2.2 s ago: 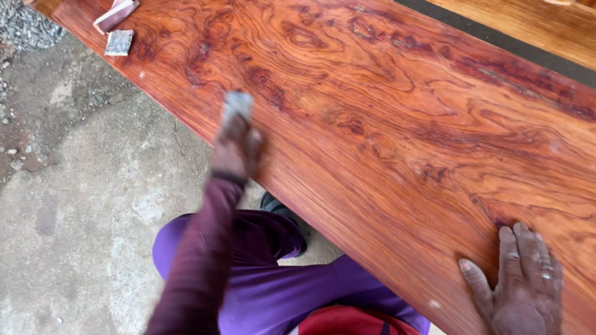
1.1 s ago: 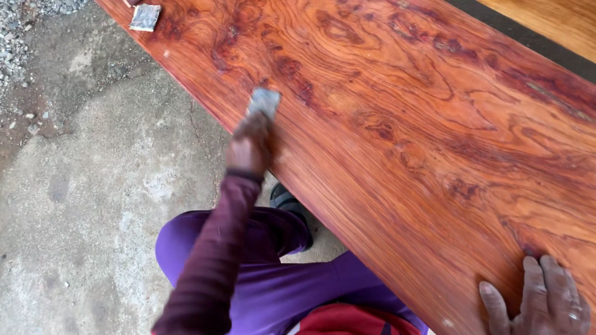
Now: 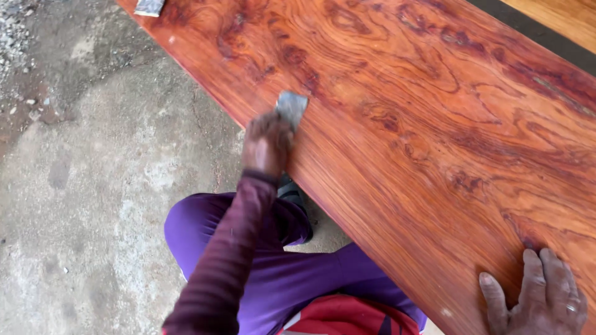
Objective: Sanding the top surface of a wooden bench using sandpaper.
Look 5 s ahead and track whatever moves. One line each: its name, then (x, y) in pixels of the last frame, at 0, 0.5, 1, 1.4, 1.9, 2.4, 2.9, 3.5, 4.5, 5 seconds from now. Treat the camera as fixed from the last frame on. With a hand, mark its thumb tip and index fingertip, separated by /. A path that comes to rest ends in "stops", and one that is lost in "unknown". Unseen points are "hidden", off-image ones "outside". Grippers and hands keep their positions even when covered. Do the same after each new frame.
grey rectangular sandpaper piece: (290, 112) (292, 118) (290, 106) (286, 108) (293, 126) (290, 101) (302, 122) (285, 104) (293, 105) (292, 107)
left hand: (287, 132)/(283, 126) (288, 141)/(274, 123) (289, 125)/(276, 107) (288, 131)/(277, 114) (292, 143)/(284, 125) (284, 124)/(273, 104) (288, 138)/(280, 119) (276, 120)/(261, 104) (278, 115)/(263, 104) (280, 121)/(262, 108)
right hand: (489, 282)/(534, 269) (487, 282)/(532, 267) (490, 281)/(535, 267) (487, 282)/(532, 267) (486, 279)/(533, 265) (487, 283)/(534, 268) (487, 281)/(533, 265) (490, 282)/(535, 268) (292, 228)/(303, 179) (277, 200)/(287, 154)

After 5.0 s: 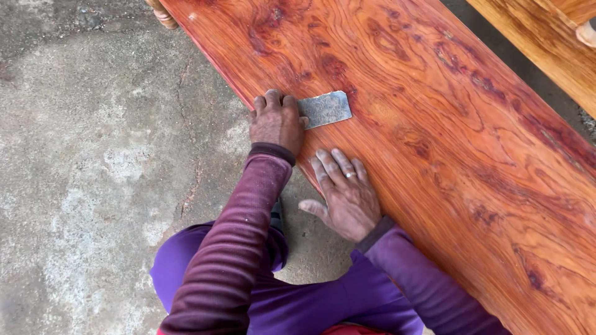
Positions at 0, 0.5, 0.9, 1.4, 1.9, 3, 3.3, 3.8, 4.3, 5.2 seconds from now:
grey rectangular sandpaper piece: (323, 110) (323, 111) (324, 146) (324, 144) (320, 121) (343, 167) (314, 141) (311, 146) stops
left hand: (307, 123)/(291, 106) (307, 123)/(291, 106) (306, 163)/(303, 148) (308, 161)/(301, 154) (308, 145)/(293, 133) (254, 167)/(238, 157) (259, 173)/(244, 161) (243, 189)/(227, 177) (253, 184)/(237, 176) (254, 197)/(237, 186)
right hand: (301, 206)/(317, 158) (297, 205)/(307, 158) (356, 164)/(368, 142) (362, 161)/(371, 143) (367, 162)/(375, 145) (338, 171)/(347, 161) (306, 146)/(319, 134) (306, 153)/(320, 144) (304, 148)/(321, 143) (308, 155)/(322, 143)

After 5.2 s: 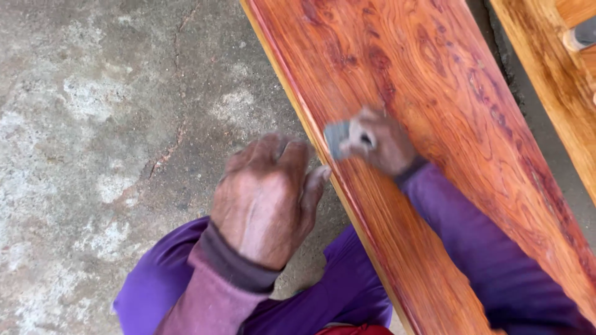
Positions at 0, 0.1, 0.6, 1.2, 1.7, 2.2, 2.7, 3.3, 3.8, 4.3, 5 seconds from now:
grey rectangular sandpaper piece: (345, 139) (358, 159) (367, 168) (344, 128) (350, 113) (364, 110) (376, 107) (376, 107) (367, 108) (354, 141) (358, 155)
left hand: (322, 175)/(304, 158) (314, 177)/(296, 156) (314, 171)/(297, 144) (305, 172)/(290, 151) (306, 168)/(291, 148) (295, 170)/(278, 153) (316, 182)/(304, 164) (323, 184)/(311, 165) (327, 188)/(315, 170) (315, 180)/(303, 161) (332, 185)/(323, 163)
right hand: (340, 145)/(356, 136) (354, 169)/(370, 156) (364, 177)/(377, 171) (341, 135)/(361, 127) (344, 120)/(365, 114) (359, 118)/(371, 109) (351, 151)/(387, 111) (345, 160)/(385, 108) (359, 101)/(370, 77) (346, 141)/(356, 123) (347, 152)/(357, 132)

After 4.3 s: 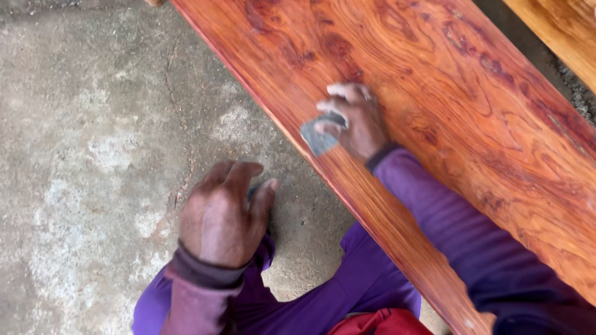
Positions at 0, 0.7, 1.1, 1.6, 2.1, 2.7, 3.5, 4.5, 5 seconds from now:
grey rectangular sandpaper piece: (324, 133) (330, 146) (325, 138) (320, 135) (331, 154) (324, 138) (330, 152) (328, 140) (333, 133)
left hand: (270, 187)/(256, 172) (282, 189)/(269, 170) (278, 183)/(264, 168) (282, 180)/(265, 163) (271, 189)/(256, 170) (283, 180)/(267, 163) (284, 184)/(266, 166) (286, 183)/(270, 165) (284, 191)/(267, 175)
right hand: (319, 134)/(323, 114) (322, 145)/(326, 123) (322, 135)/(329, 105) (312, 133)/(327, 90) (323, 149)/(331, 119) (317, 134)/(330, 93) (320, 145)/(330, 110) (319, 136)/(328, 98) (325, 136)/(334, 100)

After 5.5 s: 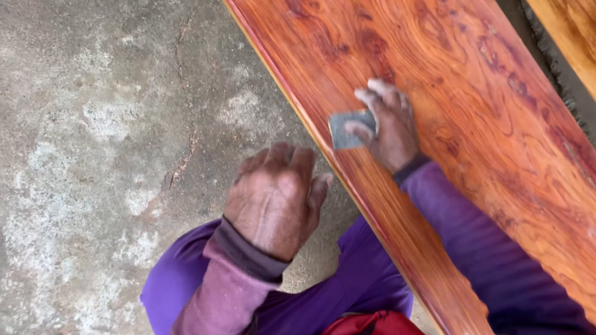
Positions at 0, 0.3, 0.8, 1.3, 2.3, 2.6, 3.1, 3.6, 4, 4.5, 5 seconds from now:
grey rectangular sandpaper piece: (354, 129) (352, 121) (361, 145) (345, 128) (342, 138) (343, 137) (340, 137) (341, 132) (358, 158) (339, 125) (345, 144)
left hand: (323, 185)/(306, 169) (326, 190)/(308, 173) (320, 199)/(301, 180) (331, 193)/(315, 173) (313, 196)/(293, 182) (319, 198)/(300, 183) (321, 204)/(301, 185) (328, 205)/(305, 185) (319, 198)/(299, 180) (308, 204)/(289, 186) (324, 201)/(303, 180)
right hand: (345, 128)/(363, 92) (346, 121)/(361, 84) (351, 140)/(359, 103) (337, 121)/(349, 82) (331, 135)/(339, 97) (337, 139)/(343, 103) (330, 139)/(337, 106) (335, 130)/(338, 98) (353, 166)/(359, 125) (339, 137)/(343, 98) (346, 154)/(337, 114)

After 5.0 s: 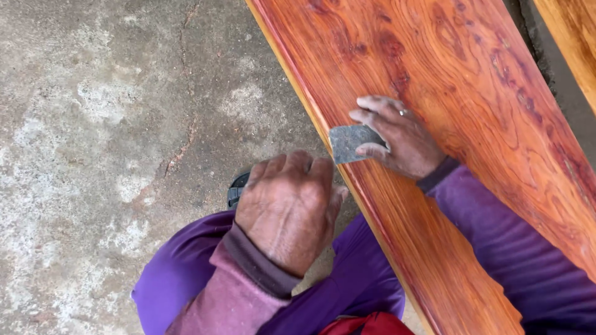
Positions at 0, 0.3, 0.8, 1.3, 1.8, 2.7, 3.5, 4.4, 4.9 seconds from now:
grey rectangular sandpaper piece: (358, 143) (356, 136) (358, 146) (347, 130) (350, 145) (346, 132) (362, 142) (348, 110) (358, 106)
left hand: (341, 198)/(321, 175) (339, 202)/(321, 182) (329, 203)/(309, 185) (323, 197)/(300, 182) (324, 208)/(302, 190) (317, 200)/(295, 183) (324, 205)/(304, 187) (328, 198)/(308, 174) (331, 199)/(311, 179)
right hand: (357, 154)/(352, 113) (354, 148)/(352, 105) (355, 156)/(351, 112) (347, 137)/(347, 86) (351, 154)/(346, 108) (350, 142)/(347, 87) (366, 153)/(359, 109) (352, 124)/(356, 78) (349, 193)/(366, 144)

